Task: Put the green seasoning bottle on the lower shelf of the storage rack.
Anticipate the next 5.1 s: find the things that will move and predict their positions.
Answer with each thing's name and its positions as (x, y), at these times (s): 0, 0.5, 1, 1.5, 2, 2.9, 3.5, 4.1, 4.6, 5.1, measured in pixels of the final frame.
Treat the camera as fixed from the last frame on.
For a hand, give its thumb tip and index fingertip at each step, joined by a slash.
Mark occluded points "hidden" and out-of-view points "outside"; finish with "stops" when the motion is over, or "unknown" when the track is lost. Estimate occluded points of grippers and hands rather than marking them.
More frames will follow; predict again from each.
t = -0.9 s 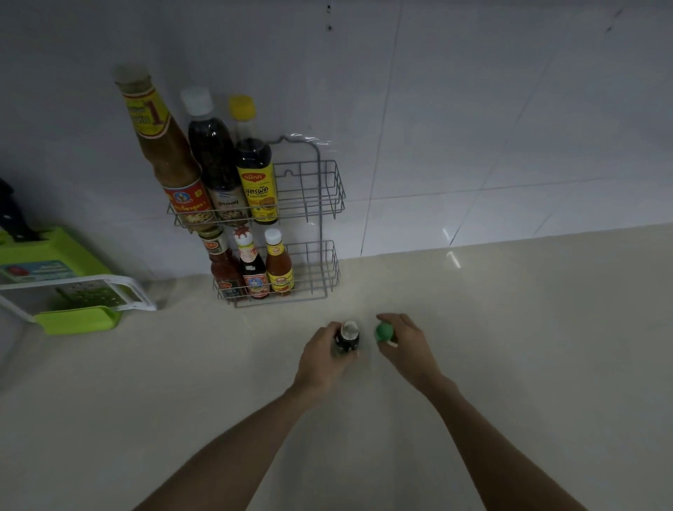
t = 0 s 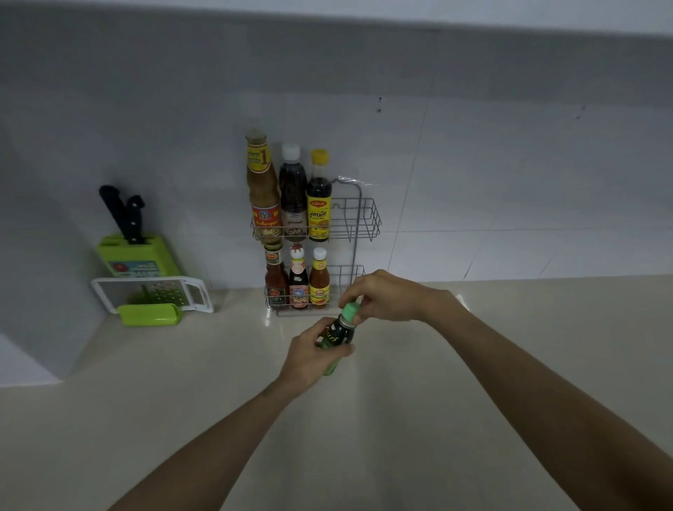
small dark seasoning bottle with green label: (334, 341) (324, 350) (320, 361) (314, 345) (314, 343) (317, 333) (350, 296) (340, 281) stops
green bottle cap: (350, 311) (338, 311) (329, 309) (321, 295) (329, 302) (349, 280) (359, 269) (343, 266) stops
left hand: (356, 344)/(347, 325) (345, 349)/(341, 330) (334, 357)/(350, 343) (329, 340)/(345, 328) (334, 341)/(335, 320) (335, 365)/(324, 335) (327, 348)/(307, 306) (327, 314)/(311, 278) (320, 317)/(310, 277) (307, 310)/(292, 277)
right hand: (352, 318)/(341, 303) (342, 321)/(326, 307) (336, 314)/(316, 305) (309, 297)/(307, 286) (313, 304)/(320, 290) (319, 288)/(341, 306) (340, 293)/(349, 284) (332, 287)/(341, 275) (331, 297)/(342, 279) (338, 297)/(350, 273)

